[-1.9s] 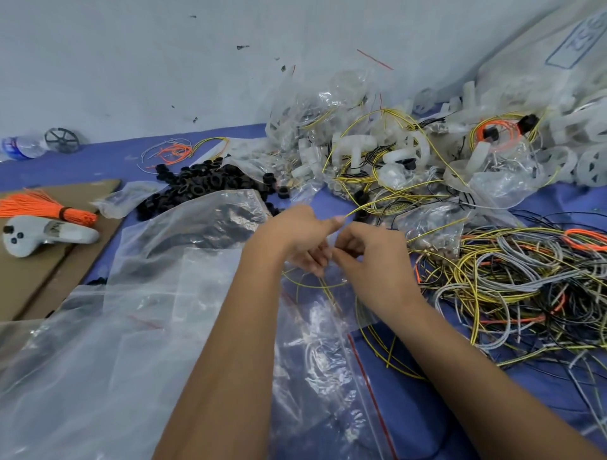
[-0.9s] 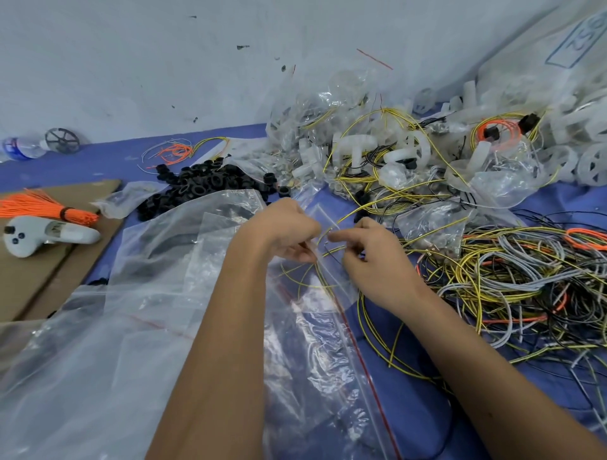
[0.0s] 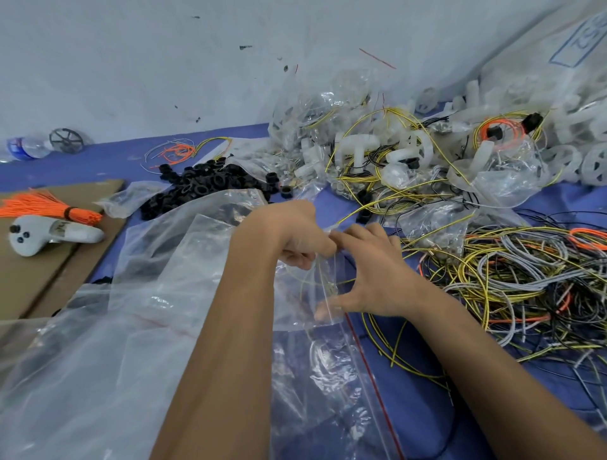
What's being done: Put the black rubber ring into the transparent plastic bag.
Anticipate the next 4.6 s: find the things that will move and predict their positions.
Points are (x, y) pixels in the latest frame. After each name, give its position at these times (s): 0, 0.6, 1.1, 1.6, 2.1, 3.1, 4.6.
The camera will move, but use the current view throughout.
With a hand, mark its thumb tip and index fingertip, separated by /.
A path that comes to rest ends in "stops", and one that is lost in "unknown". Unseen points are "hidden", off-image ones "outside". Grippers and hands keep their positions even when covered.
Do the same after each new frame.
transparent plastic zip bag: (261, 270) (262, 266) (263, 262) (275, 266) (286, 258) (303, 252) (303, 243)
black rubber ring: (364, 217) (362, 217) (359, 215) (348, 236) (326, 250) (288, 274) hidden
small clear packet of metal parts: (435, 229) (435, 229) (435, 229) (435, 229) (435, 229) (429, 217) (412, 200)
left hand: (328, 250)/(312, 248) (306, 231)/(301, 236) (308, 234)/(302, 235) (320, 221)/(318, 225) (353, 222)/(349, 220) (356, 229)/(355, 236) (373, 213)/(362, 209)
right hand: (315, 320)/(323, 239) (379, 230)/(363, 217) (360, 214)/(371, 208) (344, 243)/(346, 237) (337, 270)/(326, 256) (446, 232)/(453, 203) (437, 183)/(428, 175)

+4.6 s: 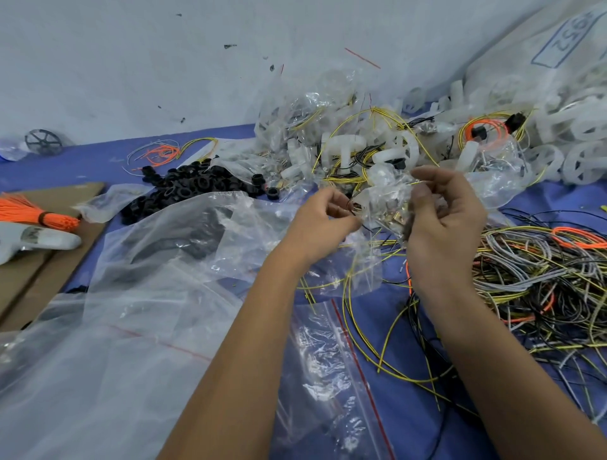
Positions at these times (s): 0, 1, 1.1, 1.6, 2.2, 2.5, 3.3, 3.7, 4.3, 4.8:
transparent plastic zip bag: (289, 247) (254, 249) (257, 252) (268, 262) (286, 267) (281, 264) (290, 277) (290, 271) (306, 261) (313, 260)
small clear packet of metal parts: (394, 204) (416, 184) (437, 180) (340, 236) (348, 253) (320, 265) (313, 279) (314, 274) (315, 265) (317, 257)
left hand: (359, 215)/(348, 211) (293, 235)/(288, 239) (295, 236)/(288, 241) (306, 234)/(299, 231) (352, 241)/(345, 236) (346, 226)/(343, 227) (356, 248)/(353, 245) (360, 234)/(361, 235) (349, 214)/(349, 215) (414, 211)/(403, 232)
right hand: (422, 185)/(413, 176) (414, 199)/(417, 198) (433, 185)/(438, 181) (353, 243)/(340, 249) (350, 254)/(347, 251) (328, 261)/(325, 241) (342, 266)/(338, 259) (323, 273)/(321, 266) (365, 220)/(351, 222) (522, 127)/(507, 128)

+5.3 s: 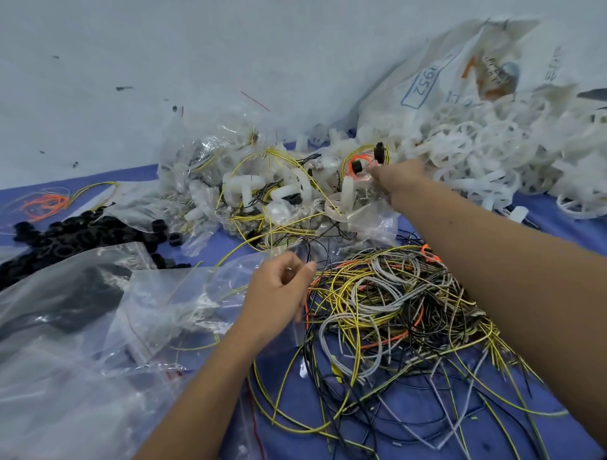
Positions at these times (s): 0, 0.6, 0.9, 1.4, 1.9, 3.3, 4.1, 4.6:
small clear packet of metal parts: (199, 313) (196, 316) (198, 315) (197, 315) (196, 315) (194, 313) (187, 318) (176, 320)
coil of yellow wire: (365, 159) (369, 165) (368, 153) (344, 182) (342, 150) (316, 267) (285, 263) (257, 254)
left hand: (311, 262)/(301, 284) (311, 266)/(302, 284) (312, 266)/(303, 284) (312, 267)/(304, 284) (306, 263)/(299, 280) (306, 246)/(301, 232) (261, 232)/(270, 261) (231, 240)/(243, 258)
right hand: (361, 166)/(385, 174) (386, 172)/(393, 177) (386, 153)/(387, 152) (342, 201)/(348, 200) (362, 127)/(348, 137) (313, 231)/(309, 251) (318, 179)/(322, 169) (291, 229)/(316, 278)

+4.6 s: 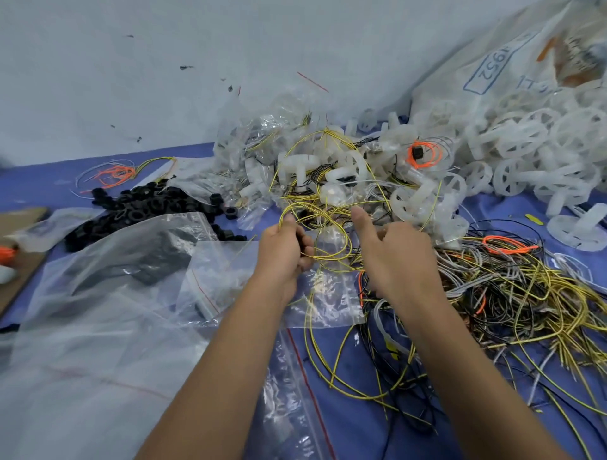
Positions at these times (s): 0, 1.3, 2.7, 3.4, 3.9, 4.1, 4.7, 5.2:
transparent plastic zip bag: (261, 285) (263, 283) (262, 283) (257, 281) (264, 279) (263, 277) (267, 277) (263, 272)
coil of yellow wire: (316, 230) (331, 236) (467, 196) (343, 247) (332, 274) (326, 276) (321, 268) (302, 273)
left hand: (289, 216)/(301, 233) (313, 216)/(316, 240) (331, 238)/(319, 254) (295, 244)/(299, 244) (310, 230)/(310, 232) (314, 231)/(317, 232) (301, 227)/(302, 230) (305, 226)/(307, 232)
right hand: (355, 207)/(373, 258) (346, 225)/(339, 228) (454, 205)/(429, 224) (383, 240)/(382, 252) (332, 245)/(353, 271) (332, 248)/(350, 265) (325, 232)/(330, 240) (310, 243)/(321, 261)

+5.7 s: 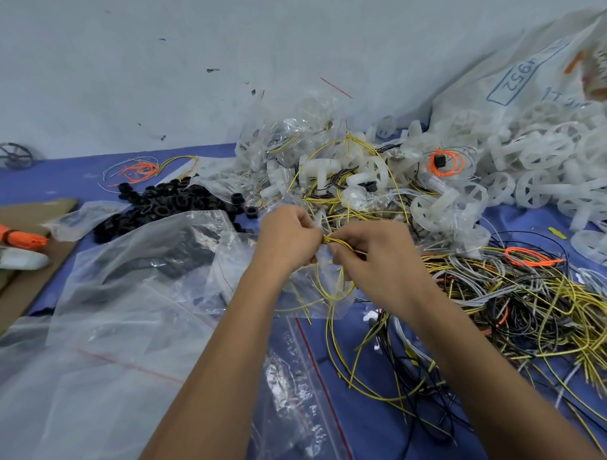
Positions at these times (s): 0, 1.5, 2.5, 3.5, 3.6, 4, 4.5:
transparent plastic zip bag: (285, 277) (285, 273) (286, 269) (294, 271) (296, 269) (303, 265) (305, 281)
coil of yellow wire: (334, 268) (315, 276) (300, 280) (300, 276) (300, 276) (315, 270) (320, 286)
left hand: (308, 234)/(311, 238) (314, 237)/(317, 239) (331, 227)/(337, 228) (356, 224)/(357, 233) (325, 191)/(326, 206) (268, 245)/(277, 240) (248, 246)/(247, 230)
right hand: (333, 240)/(330, 250) (358, 287)/(359, 298) (337, 251)/(322, 255) unknown

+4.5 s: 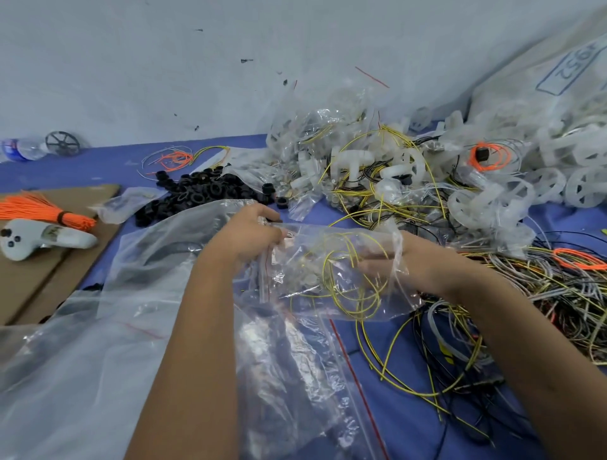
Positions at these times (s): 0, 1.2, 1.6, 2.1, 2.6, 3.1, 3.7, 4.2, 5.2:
transparent plastic zip bag: (337, 272) (309, 267) (310, 262) (303, 252) (307, 259) (304, 260) (307, 259) (307, 254) (317, 251)
small clear packet of metal parts: (302, 270) hidden hidden hidden (285, 263) (287, 261) (291, 262) (289, 261) (295, 265)
coil of yellow wire: (353, 277) (330, 278) (326, 278) (316, 271) (292, 262) (291, 262) (293, 261) (293, 264) (307, 267)
coil of orange wire: (488, 156) (488, 156) (488, 156) (488, 156) (488, 156) (487, 154) (499, 127) (394, 232) (328, 260)
left hand: (281, 235)/(280, 220) (367, 230)/(349, 233) (347, 226)/(356, 229) (357, 218)/(362, 219) (372, 241)/(371, 251) (372, 240)/(369, 251) (373, 239)/(371, 250) (361, 212)/(359, 216) (411, 211)/(405, 219)
right hand: (356, 267)/(350, 266) (346, 261)/(333, 253) (356, 254)/(343, 241) unknown

